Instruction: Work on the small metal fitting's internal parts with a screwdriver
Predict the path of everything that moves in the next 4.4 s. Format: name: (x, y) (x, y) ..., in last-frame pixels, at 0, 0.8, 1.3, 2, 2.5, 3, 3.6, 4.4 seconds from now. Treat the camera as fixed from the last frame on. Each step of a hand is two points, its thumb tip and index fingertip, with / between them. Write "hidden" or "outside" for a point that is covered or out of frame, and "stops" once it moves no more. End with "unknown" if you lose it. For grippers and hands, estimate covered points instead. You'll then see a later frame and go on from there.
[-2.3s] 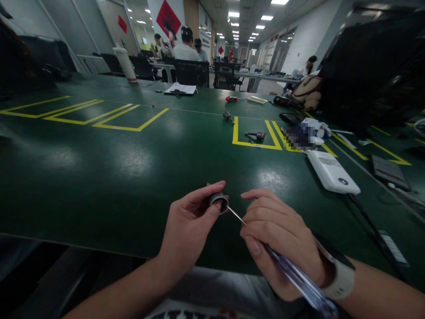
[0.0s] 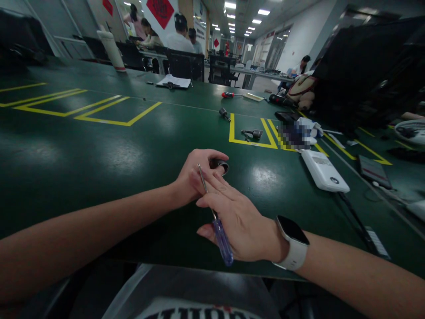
small cylindrical metal fitting: (221, 166) (201, 157) (208, 166) (215, 174) (219, 182) (215, 177) (186, 139) (206, 172)
purple-handled screwdriver: (215, 217) (252, 191) (248, 199) (257, 213) (248, 215) (254, 211) (247, 179) (236, 190)
left hand: (225, 169)/(229, 161) (206, 161)/(207, 149) (212, 170)/(215, 157) (220, 179)/(223, 166) (223, 183)/(228, 174) (219, 175)/(224, 168) (194, 145)/(189, 137) (212, 174)/(210, 177)
right hand: (199, 228)/(195, 211) (239, 188)/(236, 202) (230, 197)/(227, 208) (238, 202)/(228, 202) (230, 204)/(223, 201) (234, 201)/(223, 199) (223, 182)/(225, 180) (224, 187)/(219, 189)

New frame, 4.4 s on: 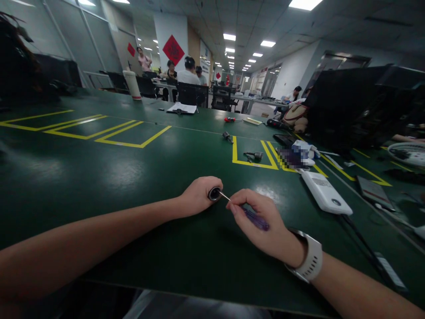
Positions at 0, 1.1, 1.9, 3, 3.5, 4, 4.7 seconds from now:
purple-handled screwdriver: (244, 212) (248, 197) (242, 198) (241, 193) (240, 198) (241, 192) (242, 193)
left hand: (220, 195)/(218, 198) (215, 196)/(217, 200) (214, 190)/(213, 193) (212, 191)/(211, 192) (214, 190)/(213, 192) (215, 192)/(213, 194) (212, 192)/(213, 192)
right hand: (234, 209)/(229, 211) (235, 196)/(234, 203) (231, 197)/(227, 201) (235, 191)/(232, 195) (229, 197)/(224, 199) (235, 188)/(231, 193) (237, 188)/(236, 195)

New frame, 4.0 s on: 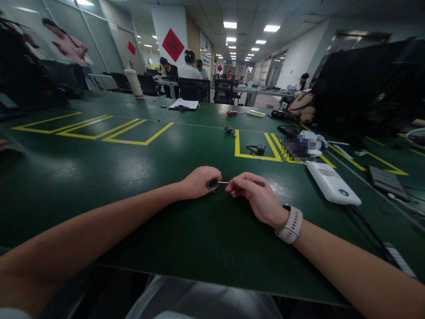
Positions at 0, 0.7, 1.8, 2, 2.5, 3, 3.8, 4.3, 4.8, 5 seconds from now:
small cylindrical metal fitting: (212, 183) (213, 183) (213, 181) (212, 181) (213, 181) (213, 182) (213, 183) (213, 184) (209, 179) (205, 167)
left hand: (217, 185)/(215, 187) (214, 185)/(215, 185) (213, 185)/(215, 185) (215, 184)/(215, 184) (215, 183)/(215, 184) (216, 183)/(215, 185) (216, 183)/(215, 186) (217, 182)/(215, 186) (209, 178)/(210, 181) (210, 174)/(207, 169)
right hand: (235, 180)/(232, 184) (237, 180)/(236, 186) (239, 180)/(239, 188) (236, 181)/(235, 190) (238, 181)/(233, 188) (230, 188)/(224, 192) (233, 182)/(228, 188) (234, 179)/(230, 183) (235, 180)/(232, 188) (228, 194)/(227, 186)

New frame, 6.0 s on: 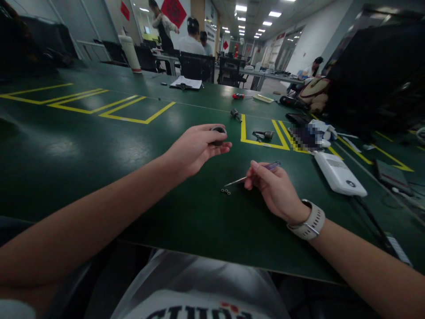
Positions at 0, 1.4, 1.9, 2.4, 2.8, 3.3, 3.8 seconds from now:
small cylindrical metal fitting: (218, 135) (225, 161) (225, 162) (222, 161) stops
purple-handled screwdriver: (253, 175) (254, 189) (238, 187) (220, 155) (282, 165) (252, 191) (249, 194)
left hand: (225, 140)/(227, 131) (229, 166)/(234, 154) (232, 165)/(234, 159) unknown
right hand: (251, 164)/(247, 174) (240, 190)/(237, 191) (223, 196)/(212, 191) (209, 172)/(203, 157) (280, 163)/(266, 167) (240, 190)/(232, 189) (239, 191)/(231, 191)

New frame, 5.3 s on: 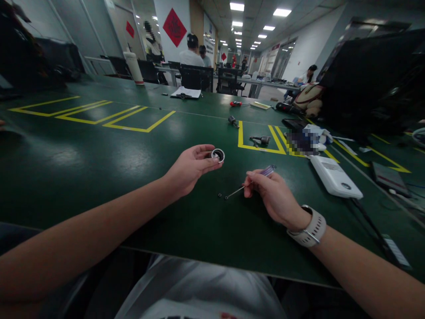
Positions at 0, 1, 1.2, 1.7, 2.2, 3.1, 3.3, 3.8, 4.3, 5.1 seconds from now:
small cylindrical metal fitting: (218, 156) (224, 170) (225, 172) (221, 174) (217, 156) (221, 169) (223, 172) (225, 175) (220, 171) (223, 164)
purple-handled screwdriver: (252, 182) (251, 196) (250, 196) (245, 198) (249, 183) (252, 193) (250, 194) (248, 196) (246, 194) (267, 179)
tiny metal ring: (226, 198) (226, 171) hidden hidden hidden hidden hidden hidden hidden hidden
tiny dark metal ring: (220, 195) (220, 195) (220, 195) (220, 195) (220, 195) (225, 171) hidden hidden hidden hidden
left hand: (219, 161)/(217, 150) (228, 174)/(230, 163) (228, 175)/(232, 165) (226, 173)/(231, 167) (218, 160)/(217, 149) (225, 172)/(223, 160) (226, 176)/(227, 164) (227, 176)/(230, 168) (223, 169)/(225, 164) (233, 172)/(224, 162)
right hand: (248, 172)/(246, 185) (241, 197)/(235, 195) (238, 195)/(233, 194) (237, 197)/(232, 196) (244, 176)/(241, 187) (244, 196)/(238, 194) (241, 195)/(236, 193) (238, 196)/(233, 195) (237, 194)/(233, 194) (256, 174)/(251, 183)

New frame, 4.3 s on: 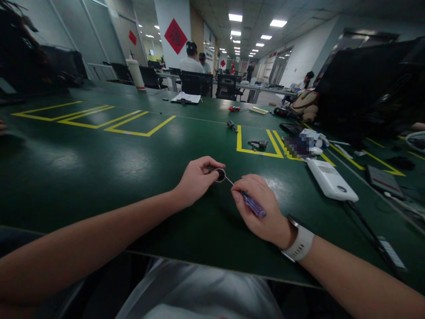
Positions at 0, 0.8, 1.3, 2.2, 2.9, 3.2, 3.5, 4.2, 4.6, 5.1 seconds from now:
small cylindrical metal fitting: (219, 175) (222, 168) (222, 182) (222, 184) (221, 181) (220, 182) (219, 180) (216, 180) stops
purple-handled screwdriver: (244, 197) (264, 183) (264, 187) (257, 184) (254, 187) (253, 186) (253, 187) (250, 190) (250, 192) (246, 186)
left hand: (222, 173)/(224, 167) (232, 176)/(223, 165) (235, 190)/(226, 188) (223, 187)/(225, 188) (223, 181)/(225, 185) (221, 181)/(223, 184) (219, 180)/(222, 183) stops
right hand: (236, 197)/(231, 197) (254, 178)/(249, 186) (259, 181)/(256, 189) (250, 175)/(247, 189) (246, 177)/(241, 189) (244, 178)/(241, 191) (244, 179)/(239, 191) (242, 181)/(240, 195) (242, 183)/(242, 198) (237, 184)/(232, 188)

